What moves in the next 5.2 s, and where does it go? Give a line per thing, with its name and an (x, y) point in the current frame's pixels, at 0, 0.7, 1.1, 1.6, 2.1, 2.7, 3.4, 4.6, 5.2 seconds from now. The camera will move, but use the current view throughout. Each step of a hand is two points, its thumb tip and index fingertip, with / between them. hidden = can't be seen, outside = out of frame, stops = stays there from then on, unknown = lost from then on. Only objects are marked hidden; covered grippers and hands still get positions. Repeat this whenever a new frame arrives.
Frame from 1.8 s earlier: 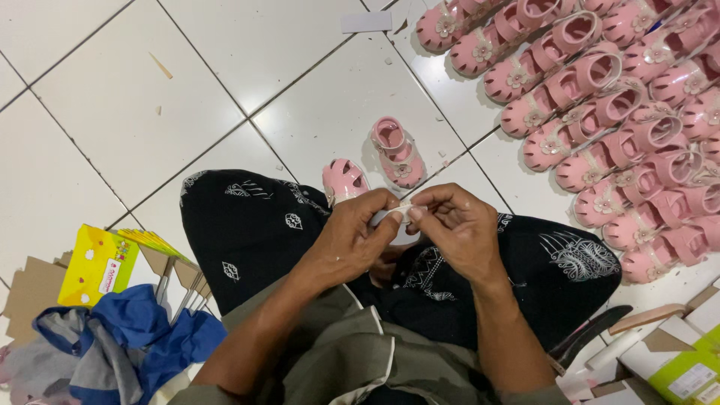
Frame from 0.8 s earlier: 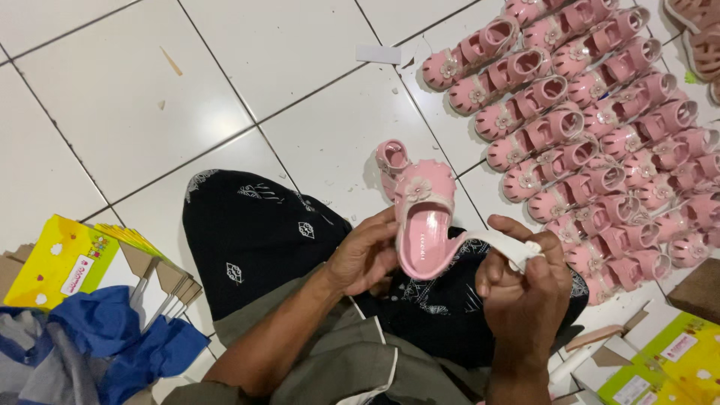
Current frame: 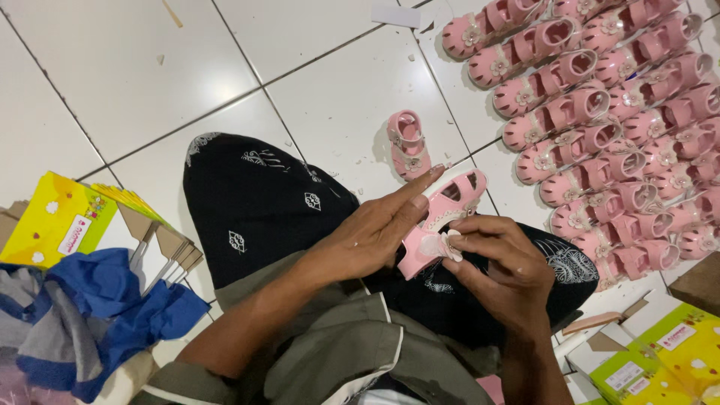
pink toddler sandal with flower: (442, 220) (425, 221) (420, 227) (417, 218) (415, 224) (329, 102) (324, 111) stops
pink toddler sandal with flower: (408, 145) (408, 145) (408, 145) (408, 145) (408, 145) (408, 145) (418, 163) (414, 174) (425, 202)
left hand: (424, 201)/(442, 163) (410, 202)/(424, 168) (411, 200)/(419, 190) (390, 163)/(444, 189) (416, 169)/(442, 182) (316, 64)/(304, 74) (416, 136)/(425, 133) (444, 186)/(446, 179) (414, 169)/(422, 188)
right hand: (448, 263)/(457, 241) (425, 255)/(430, 238) (422, 244)/(414, 235) (513, 172)/(474, 152) (457, 160)/(430, 138) (432, 164)/(449, 138) (427, 188)/(434, 166) (459, 185)/(468, 170) (538, 181)/(523, 174)

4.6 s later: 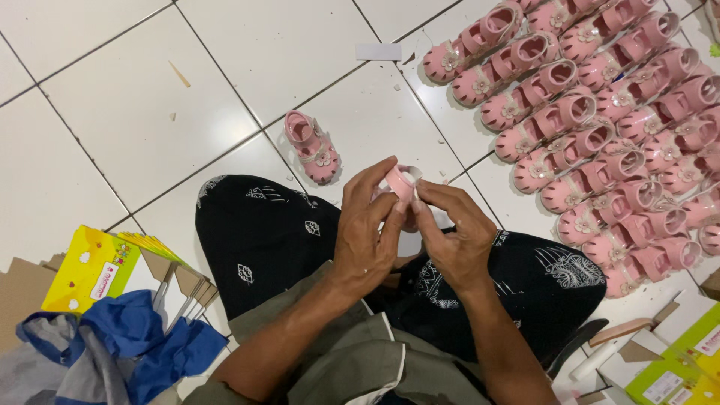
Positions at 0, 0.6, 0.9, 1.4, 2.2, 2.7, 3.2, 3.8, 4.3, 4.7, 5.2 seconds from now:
pink toddler sandal with flower: (402, 194) (415, 219) (413, 226) (393, 248) (400, 217) (401, 223) (398, 238) (407, 227) (396, 232) (399, 253) (392, 230)
left hand: (401, 204)/(405, 198) (376, 190)/(388, 207) (377, 202)/(383, 213) (365, 218)/(374, 232) (381, 203)/(384, 210) (380, 208)/(383, 213) (379, 197)/(377, 213) (381, 193)/(382, 209) (370, 201)/(378, 210) (376, 209)/(385, 227) (363, 187)/(373, 197)
right hand: (418, 202)/(424, 188) (498, 192)/(485, 187) (488, 208)/(487, 198) (449, 218)/(465, 203) (469, 216)/(479, 202) (394, 206)/(397, 183) (387, 224)/(390, 210) (388, 211)/(405, 190) (404, 216)/(406, 200) (404, 227)/(400, 215) (418, 240)/(428, 203)

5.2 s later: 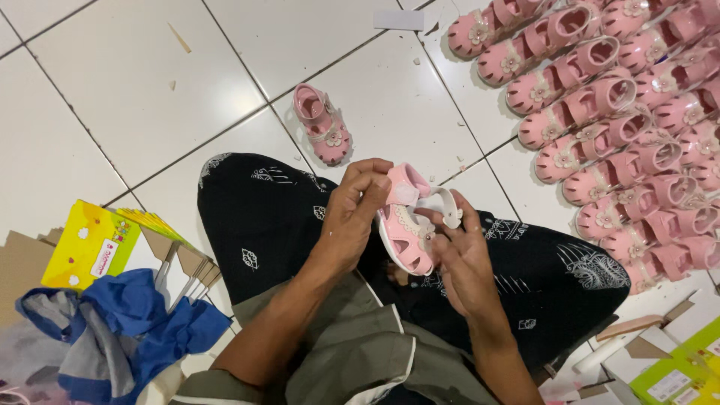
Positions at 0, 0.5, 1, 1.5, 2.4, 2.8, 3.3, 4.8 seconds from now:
pink toddler sandal with flower: (323, 124) (323, 124) (323, 124) (323, 124) (323, 124) (342, 90) (402, 110) hidden
pink toddler sandal with flower: (406, 220) (399, 228) (401, 211) (406, 198) (413, 174) (433, 146) (474, 114) outside
left hand: (385, 183)/(394, 193) (381, 174)/(405, 183) (397, 176)/(392, 164) (399, 173)/(391, 157) (392, 148)/(399, 139) (351, 114)/(317, 68) (392, 134)/(408, 77) outside
right hand: (438, 239)/(450, 199) (433, 268)/(433, 232) (443, 235)/(457, 224) (442, 221)/(451, 208) (400, 212)/(433, 153) (426, 165)/(447, 122) (458, 136)/(481, 86) (419, 78)/(453, 15)

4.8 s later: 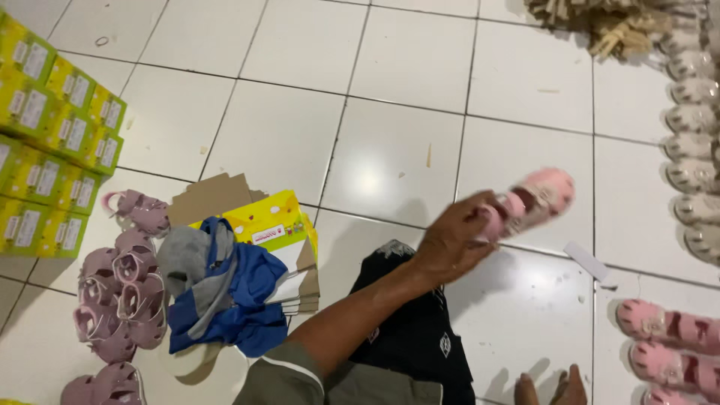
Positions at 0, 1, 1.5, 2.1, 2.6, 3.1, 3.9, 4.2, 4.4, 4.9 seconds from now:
pink toddler sandal with flower: hidden (562, 186) (626, 165) (657, 148) (643, 176) stops
pink toddler sandal with flower: (536, 199) (590, 142) (631, 116) (658, 104) (646, 118) (646, 118) (646, 118) (646, 118) hidden hidden
pink toddler sandal with flower: outside outside outside outside outside outside outside outside outside (448, 346)
left hand: (493, 249)/(493, 223) (583, 185)/(585, 156) (650, 152)/(639, 128) (673, 167)/(675, 128) (526, 332)/(537, 303) outside outside outside outside (472, 347)/(491, 350)
right hand: (516, 354)/(566, 338) (496, 316)/(529, 308) unknown

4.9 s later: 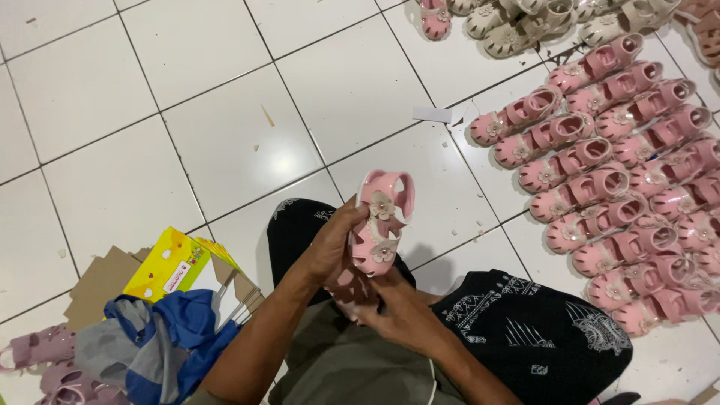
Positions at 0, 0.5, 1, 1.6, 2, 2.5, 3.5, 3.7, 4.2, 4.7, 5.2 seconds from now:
pink toddler sandal with flower: (379, 222) (446, 253) (454, 229) (463, 254) (456, 258) (455, 250) (448, 294) (446, 301) (444, 312) (442, 266) (447, 271)
left hand: (364, 202)/(389, 199) (439, 245)/(435, 214) (464, 250)/(469, 236) (458, 252)/(469, 254) (444, 234)/(455, 237) (442, 255)/(447, 249) (455, 294)/(460, 293) (457, 294)/(460, 299) (451, 298)/(455, 308) (462, 289)/(441, 241) (458, 299)/(445, 249)
right hand: (360, 309)/(363, 277) (470, 264)/(481, 243) (474, 246)/(490, 234) (505, 255)/(500, 250) (533, 241)/(535, 235) (464, 263)/(472, 247) (475, 286)/(474, 282) (473, 290)/(471, 289) (473, 300)/(471, 302) (473, 273)/(476, 261) (475, 272)/(468, 260)

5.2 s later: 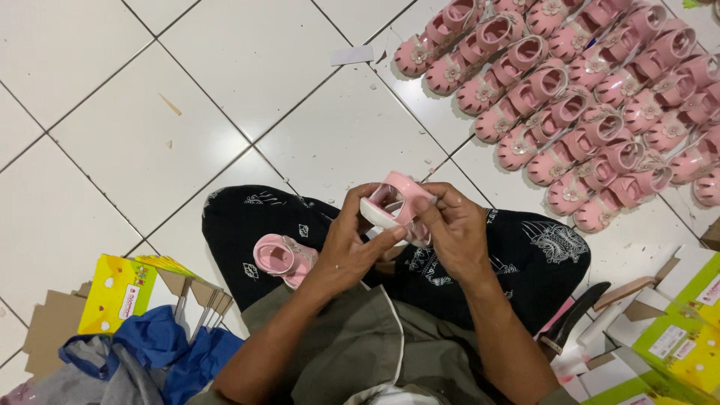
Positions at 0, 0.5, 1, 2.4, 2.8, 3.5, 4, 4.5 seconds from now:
pink toddler sandal with flower: (398, 208) (403, 230) (410, 238) (381, 232) (390, 233) (399, 224) (379, 220) (385, 227)
left hand: (402, 233)/(384, 188) (388, 221)/(389, 205) (398, 232)/(397, 215) (362, 193)/(388, 193) (382, 198)/(390, 191) (393, 199)/(386, 182) (359, 194)/(363, 178) (358, 198)/(368, 187)
right hand: (418, 202)/(411, 192) (430, 220)/(418, 203) (437, 225)/(427, 214) (420, 232)/(414, 220) (444, 233)/(446, 218) (441, 229)/(446, 218) (451, 230)/(453, 206) (454, 228)/(456, 220)

